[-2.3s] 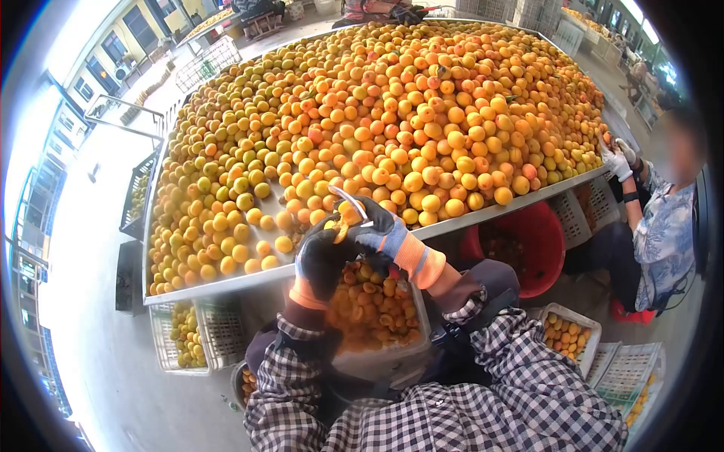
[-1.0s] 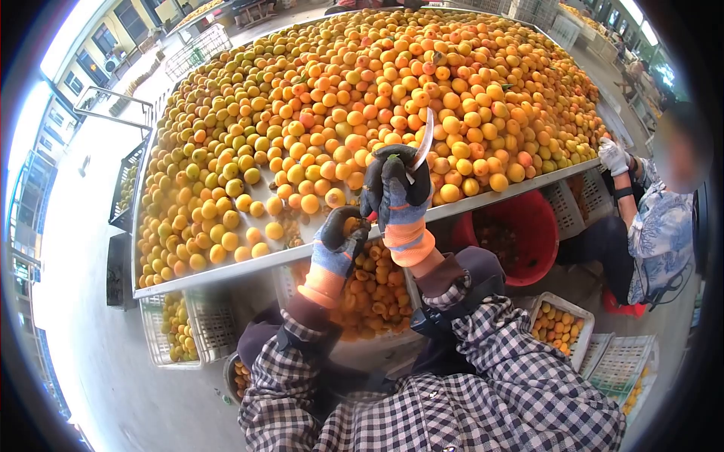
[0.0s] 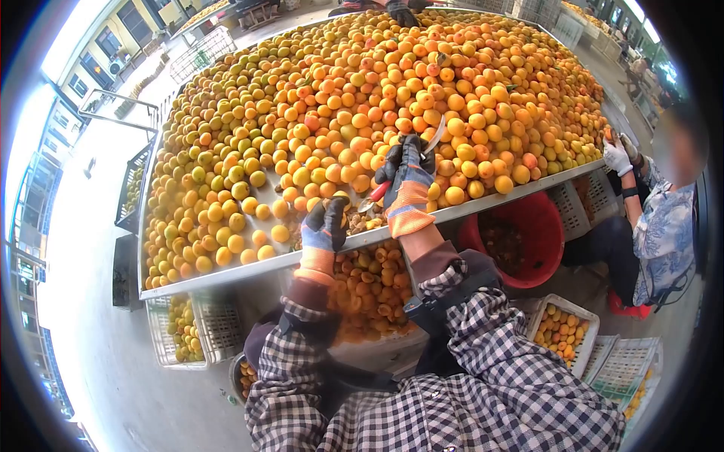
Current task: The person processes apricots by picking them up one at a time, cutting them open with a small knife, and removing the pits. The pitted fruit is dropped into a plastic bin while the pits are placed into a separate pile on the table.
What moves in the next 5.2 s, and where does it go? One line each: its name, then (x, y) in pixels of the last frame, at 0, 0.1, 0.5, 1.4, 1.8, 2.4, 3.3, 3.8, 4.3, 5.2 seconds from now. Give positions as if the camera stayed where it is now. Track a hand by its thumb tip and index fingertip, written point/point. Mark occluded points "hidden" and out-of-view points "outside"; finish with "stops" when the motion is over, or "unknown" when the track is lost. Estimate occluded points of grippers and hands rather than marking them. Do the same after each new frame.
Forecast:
small curved knife with red handle: (416, 158) (402, 148) hidden hidden (356, 193) (355, 217) (347, 226) (340, 215) (344, 217) (337, 220)
yellow-orange apricot: hidden hidden hidden (393, 170) (334, 214) (328, 218) (329, 225) (324, 213) stops
left hand: (348, 209)/(342, 199) (331, 199)/(343, 199) (332, 204)/(340, 198) (349, 234)/(347, 213) (346, 226)/(332, 201) (340, 232)/(327, 200) (339, 238)/(334, 207) (322, 221)/(333, 198) (324, 217)/(336, 205) (302, 207)/(333, 203)
right hand: (411, 139)/(401, 150) (379, 147)/(376, 147) (341, 206)/(344, 194) (392, 176)/(391, 160) (350, 207)/(354, 196) (362, 234)/(356, 216) (351, 243)/(344, 226) (347, 241)/(345, 224) (346, 244)/(343, 225) (341, 242)/(347, 217)

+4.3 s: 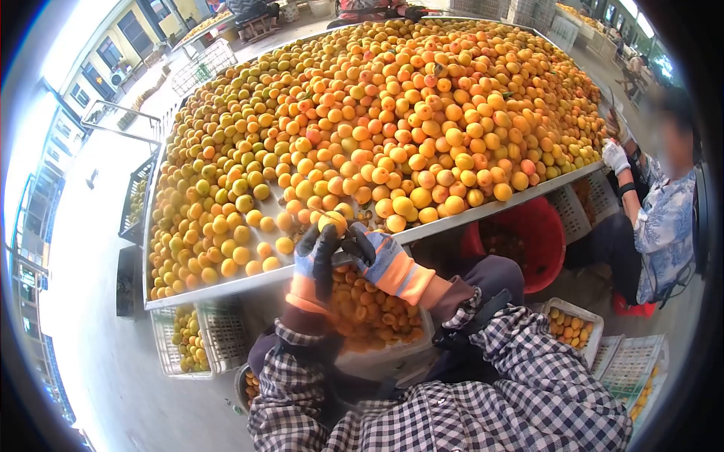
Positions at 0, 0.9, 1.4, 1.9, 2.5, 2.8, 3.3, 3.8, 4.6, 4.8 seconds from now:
small curved knife with red handle: (347, 228) (341, 231) (344, 228) (368, 211) (410, 180) (410, 170) (405, 165) (405, 178) (405, 172) (411, 147)
yellow-orange apricot: (331, 224) (326, 223) (333, 224) (344, 218) (341, 234) (360, 238) (355, 232) (356, 228) (350, 222) hidden
left hand: (328, 229)/(340, 217) (306, 219)/(337, 215) (330, 220)/(340, 218) (338, 231)/(341, 212) (348, 239)/(346, 216) (369, 246)/(362, 222) (360, 241)/(357, 219) (360, 236)/(361, 215) (354, 225)/(349, 215) (334, 222)/(329, 208)
right hand: (350, 255)/(347, 236) (345, 253)/(350, 228) (347, 252)/(344, 229) (362, 225)/(352, 201) (384, 192)/(375, 183) (385, 169)/(376, 161) (396, 154)/(379, 158) (398, 162)/(389, 172) (396, 157)/(385, 165) (400, 138)/(393, 140)

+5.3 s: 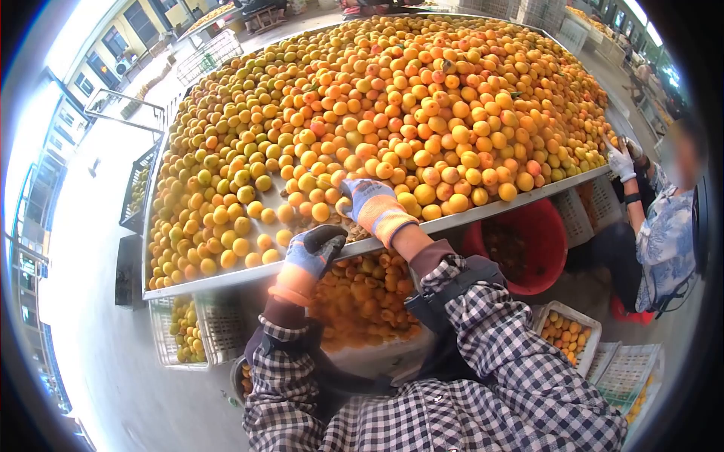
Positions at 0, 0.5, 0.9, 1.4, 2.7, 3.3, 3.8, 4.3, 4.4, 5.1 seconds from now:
small curved knife with red handle: (378, 168) (341, 194) (341, 213) hidden (343, 237) (350, 226) (355, 221) (351, 225) (350, 225) (352, 219)
yellow apricot: (344, 206) (320, 208) (317, 216) (318, 225) (326, 233) (337, 220) (348, 215) (345, 219) (341, 219) (340, 213)
left hand: (341, 241)/(345, 235) (324, 219)/(318, 197) (332, 229)/(312, 197) (334, 238)/(315, 211) (343, 250)/(331, 217) (332, 229)/(339, 208) (339, 219)/(357, 205) (336, 219)/(351, 206) (343, 225)/(346, 204) (336, 218)/(349, 211)
right hand: (346, 201)/(346, 187) (329, 219)/(326, 197) (347, 229)/(341, 213) (356, 246)/(348, 232) (355, 260)/(349, 241) (351, 252)/(347, 235) (353, 246)/(351, 227) (355, 250)/(348, 228) (356, 248)/(353, 230) (349, 242)/(352, 229)

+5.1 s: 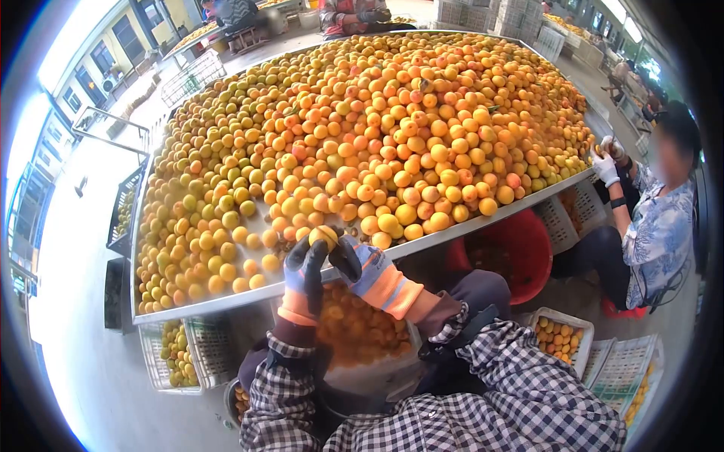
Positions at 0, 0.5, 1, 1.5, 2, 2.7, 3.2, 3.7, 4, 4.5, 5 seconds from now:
small curved knife with red handle: (336, 244) (331, 239) (332, 247) (329, 244) (330, 248) (377, 220) (400, 200) (389, 186) (385, 196) (398, 174) (390, 183)
yellow apricot: (324, 238) (318, 236) (319, 239) (321, 240) (324, 245) (320, 253) (345, 262) (335, 257) (329, 254) (320, 250) hidden
left hand: (320, 244)/(332, 237) (316, 239)/(316, 224) (309, 237)/(330, 234) (328, 243)/(322, 224) (328, 254)/(325, 229) (326, 256)/(329, 236) (360, 269)/(358, 253) (350, 254)/(348, 240) (349, 248)/(348, 235) (312, 226)/(324, 237) (328, 261)/(330, 254)
right hand: (334, 266)/(336, 253) (330, 263)/(332, 248) (335, 265)/(338, 244) (329, 268)/(325, 241) (328, 270)/(326, 236) (359, 238)/(350, 222) (372, 202)/(363, 194) (373, 179)/(364, 182) (376, 182)/(365, 192) (386, 165)/(376, 169) (374, 186)/(367, 184)

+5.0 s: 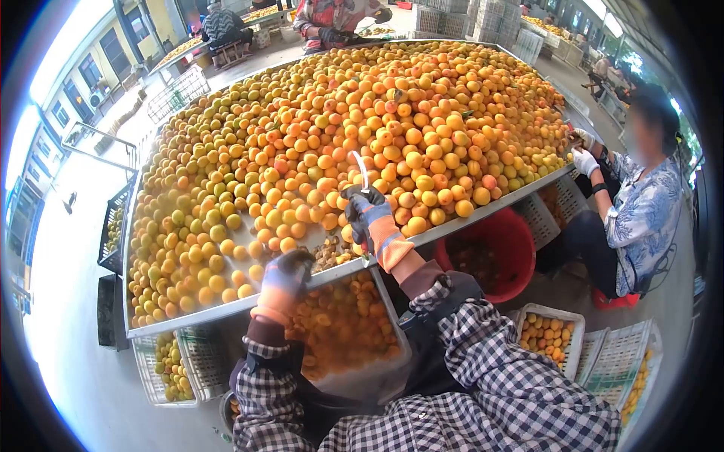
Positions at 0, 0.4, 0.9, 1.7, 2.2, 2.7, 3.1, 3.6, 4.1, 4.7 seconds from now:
small curved knife with red handle: (365, 190) (345, 206) (345, 196) (345, 180) (347, 207) (315, 240) (315, 246) (312, 247) stops
deep orange apricot: hidden hidden hidden (336, 196) (305, 240) (298, 240) (299, 245) (295, 239) (291, 245) (298, 242)
left hand: (310, 267)/(312, 261) (307, 270)/(310, 264) (307, 273)/(309, 260) (320, 248)/(305, 219) (313, 249)/(302, 225) (303, 250)/(295, 226) (305, 256)/(297, 233) (291, 242)/(305, 229) (284, 247)/(295, 237) (286, 239)/(305, 235)
right hand: (350, 194)/(344, 192) (330, 212)/(334, 205) (379, 82)/(379, 72) (340, 203)/(335, 191) (341, 227)/(344, 212) (327, 255)/(321, 245) (327, 265)/(319, 255) (317, 267)/(312, 257) (313, 273)/(309, 263) (306, 272)/(310, 252)

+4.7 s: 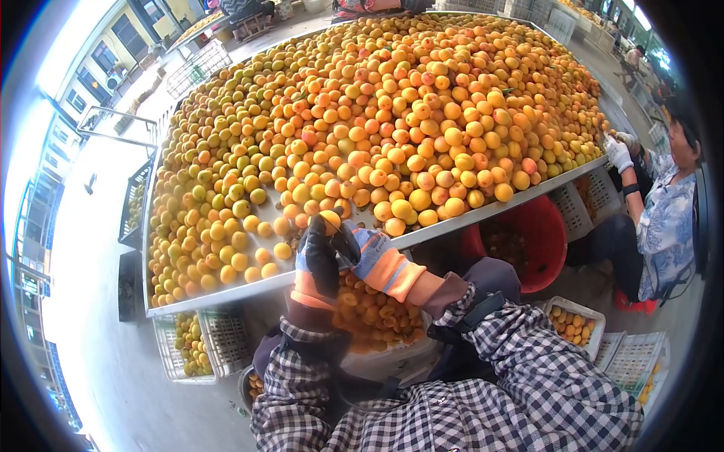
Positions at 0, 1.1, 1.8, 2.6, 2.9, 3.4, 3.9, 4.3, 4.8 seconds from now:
small curved knife with red handle: (338, 231) (344, 228) (347, 224) (362, 205) (368, 245) (330, 198) (338, 208) (331, 229) (332, 237)
deep orange apricot: (328, 223) (333, 224) (331, 231) (350, 199) (362, 281) hidden hidden hidden hidden
small orange apricot: hidden hidden hidden hidden hidden (334, 207) (310, 230) (312, 234) (313, 238)
left hand: (315, 220)/(336, 215) (315, 225)/(333, 215) (334, 250)/(328, 223) (331, 233)/(326, 227) (323, 263)/(323, 248) (318, 252)/(318, 236) (323, 240)/(306, 210) (317, 245)/(315, 218) (321, 247)/(319, 222)
right hand: (336, 255)/(340, 233) (341, 247)/(336, 204) (341, 242)/(335, 208) (356, 218)/(356, 191) (370, 266)/(353, 242) (338, 210)/(333, 192) (330, 228)/(328, 215) (344, 243)/(339, 233) (342, 256)/(331, 242)

